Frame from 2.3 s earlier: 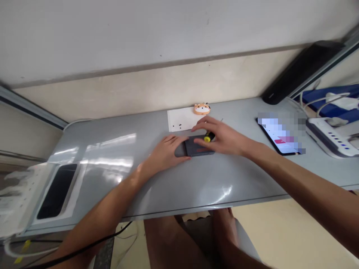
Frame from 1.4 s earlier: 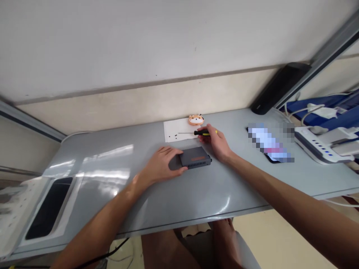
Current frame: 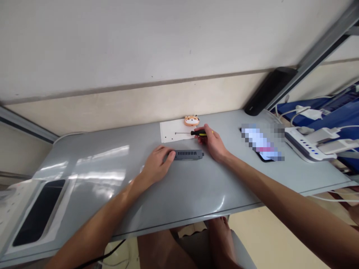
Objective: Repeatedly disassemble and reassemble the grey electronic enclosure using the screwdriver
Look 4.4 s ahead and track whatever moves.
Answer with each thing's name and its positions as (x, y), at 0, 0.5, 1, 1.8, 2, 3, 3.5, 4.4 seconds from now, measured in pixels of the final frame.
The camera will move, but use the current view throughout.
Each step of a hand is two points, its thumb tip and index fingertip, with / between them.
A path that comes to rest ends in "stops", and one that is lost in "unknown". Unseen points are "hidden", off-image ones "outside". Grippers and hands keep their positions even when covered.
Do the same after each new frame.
grey electronic enclosure base: (185, 155) (185, 153) (185, 153) (186, 154) (187, 154) (185, 154) (184, 153) (193, 151)
grey vented enclosure cover: (188, 155) (187, 150) (186, 150) (188, 150) (188, 150) (187, 151) (185, 150) (195, 149)
black and yellow screwdriver: (196, 133) (197, 134) (211, 132) (205, 144) (204, 144) (195, 132) (205, 135) (223, 140)
tiny black screw: (172, 138) (175, 136) (184, 136) (177, 151) (178, 152) hidden hidden hidden
tiny black screw: (176, 133) (176, 133) (176, 133) (176, 133) (176, 133) (176, 132) (182, 138) (201, 146)
left hand: (174, 151)/(175, 158) (178, 157)/(177, 147) (178, 155)/(177, 148) (178, 155)/(178, 149) (178, 155)/(177, 154) (173, 157)/(177, 156) (173, 155)/(173, 158) (192, 151)/(194, 155)
right hand: (205, 121)/(193, 131) (204, 121)/(195, 132) (222, 116)/(211, 131) (212, 127)/(204, 142) (212, 127)/(204, 142) (201, 124)/(195, 132) (215, 122)/(206, 132) (231, 127)/(230, 138)

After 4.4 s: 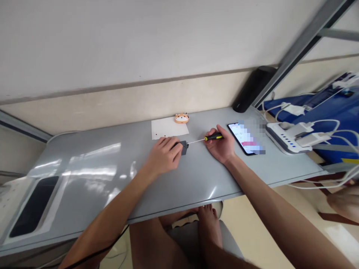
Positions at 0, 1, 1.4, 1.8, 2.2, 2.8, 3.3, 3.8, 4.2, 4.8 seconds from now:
grey vented enclosure cover: (182, 146) (180, 147) (175, 148) (175, 147) (174, 143) (179, 151) (184, 154) (183, 149) stops
black and yellow screwdriver: (209, 137) (209, 139) (192, 132) (187, 139) (186, 137) (199, 132) (208, 135) (210, 138) (202, 143) (199, 143)
tiny black screw: (165, 136) (165, 136) hidden hidden hidden (179, 126) (185, 132) (184, 136) (175, 143) hidden
left hand: (178, 148)/(181, 152) (179, 149)/(184, 149) (171, 154)/(181, 142) (165, 157)/(171, 148) (165, 147)/(164, 142) (175, 159)/(173, 139) (175, 156)/(176, 149) (172, 147)/(173, 150) (172, 154)/(169, 146) (174, 153)/(170, 146)
right hand: (215, 125)/(214, 135) (215, 126)/(214, 135) (196, 123)/(192, 131) (187, 133)/(183, 140) (189, 132)/(183, 137) (210, 124)/(200, 131) (222, 125)/(212, 134) (224, 126)/(213, 137) (213, 130)/(203, 141) (207, 132)/(200, 142)

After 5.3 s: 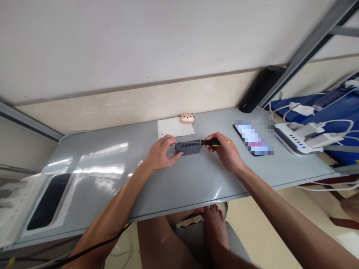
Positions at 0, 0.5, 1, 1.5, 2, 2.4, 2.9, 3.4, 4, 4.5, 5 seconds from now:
grey electronic enclosure base: (188, 148) (187, 148) (188, 148) (184, 150) (181, 148) (182, 147) (186, 146) (186, 146) (186, 147) (184, 147) (180, 149)
grey vented enclosure cover: (188, 149) (188, 148) (189, 148) (185, 150) (182, 148) (184, 147) (187, 146) (187, 146) (187, 147) (185, 147) (181, 149)
black and yellow screwdriver: (206, 142) (205, 143) (203, 131) (181, 132) (189, 128) (221, 138) (215, 140) (215, 140) (216, 138) (204, 129) (206, 131)
tiny black screw: (162, 134) (162, 134) (162, 134) (162, 134) (168, 126) (196, 134) (192, 139) hidden hidden hidden hidden
left hand: (181, 152)/(177, 145) (180, 152)/(176, 146) (180, 151)/(179, 150) (176, 153)/(176, 154) (171, 148)/(171, 150) (176, 144)/(180, 140) (189, 148)/(188, 136) (189, 148)/(189, 137) (188, 148)/(189, 143) (184, 149)/(187, 140) (163, 141)/(166, 139)
right hand: (213, 132)/(206, 141) (212, 133)/(204, 142) (207, 123)/(203, 130) (181, 128)/(181, 134) (192, 123)/(188, 128) (232, 127)/(223, 136) (229, 129)/(216, 138) (230, 130)/(215, 139) (228, 128)/(217, 136) (207, 125)/(205, 128) (211, 127)/(207, 130)

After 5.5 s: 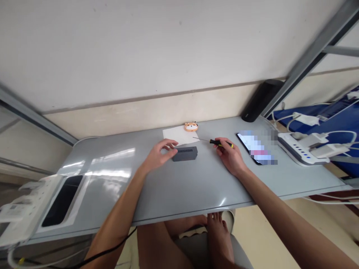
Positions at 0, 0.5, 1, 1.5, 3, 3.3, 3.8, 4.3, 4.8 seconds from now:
black and yellow screwdriver: (214, 142) (226, 145) (224, 157) (208, 162) (214, 156) (218, 155) (217, 156) stops
left hand: (176, 149)/(178, 146) (181, 149)/(181, 150) (174, 143)/(177, 146) (171, 144)/(174, 148) (193, 157)/(191, 158) (185, 150)/(185, 152) (171, 139)/(171, 141) (170, 141)/(171, 142) (174, 146)/(175, 145)
right hand: (219, 139)/(216, 141) (236, 138)/(231, 145) (226, 150)/(227, 156) (207, 156)/(207, 163) (220, 149)/(213, 155) (226, 148)/(218, 153) (225, 149)/(218, 155) stops

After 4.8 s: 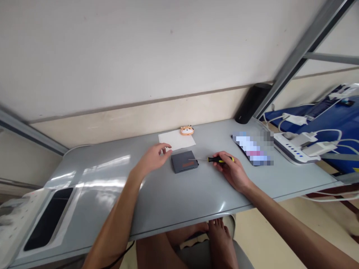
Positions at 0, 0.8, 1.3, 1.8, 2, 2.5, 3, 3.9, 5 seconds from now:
grey electronic enclosure base: (184, 163) (175, 171) (173, 175) (173, 175) (173, 175) (173, 175) (173, 175) (173, 175) (187, 177)
grey vented enclosure cover: (184, 161) (176, 169) (173, 173) (173, 173) (173, 173) (173, 173) (173, 173) (173, 173) (187, 175)
black and yellow screwdriver: (213, 159) (210, 162) (215, 156) (194, 158) (195, 159) (196, 158) (203, 154) (205, 155) (218, 148)
left hand: (171, 150)/(172, 150) (176, 153)/(184, 157) (171, 160)/(174, 155) (165, 145)/(166, 143) (168, 149)/(169, 146) (174, 153)/(175, 153) (166, 140)/(167, 143) (166, 140)/(169, 142) (190, 186)/(189, 163)
right hand: (219, 152)/(214, 157) (212, 155)/(210, 161) (218, 151)/(214, 156) (193, 158)/(190, 158) (194, 159)/(191, 159) (196, 158)/(192, 157) (206, 151)/(199, 153) (211, 150)/(204, 154) (225, 143)/(219, 148)

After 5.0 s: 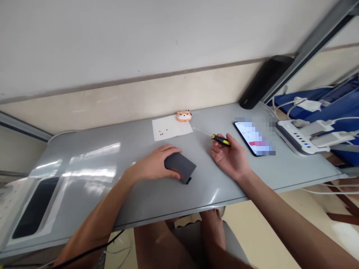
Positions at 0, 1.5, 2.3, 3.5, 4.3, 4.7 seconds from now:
grey electronic enclosure base: (180, 168) (175, 153) (175, 151) stops
grey vented enclosure cover: (181, 166) (185, 148) (194, 145) (195, 142) (189, 144) (189, 144)
black and yellow screwdriver: (217, 138) (201, 170) (202, 161) (204, 143) (195, 132) (189, 128)
left hand: (183, 178)/(183, 153) (180, 161)/(178, 138) (177, 161)/(178, 138) (178, 157)/(181, 142) (177, 157)/(182, 150) (177, 157)/(182, 151)
right hand: (224, 133)/(218, 138) (200, 173)/(195, 174) (200, 159)/(196, 165) (202, 142)/(202, 146) (189, 122)/(196, 126) (181, 123)/(188, 122)

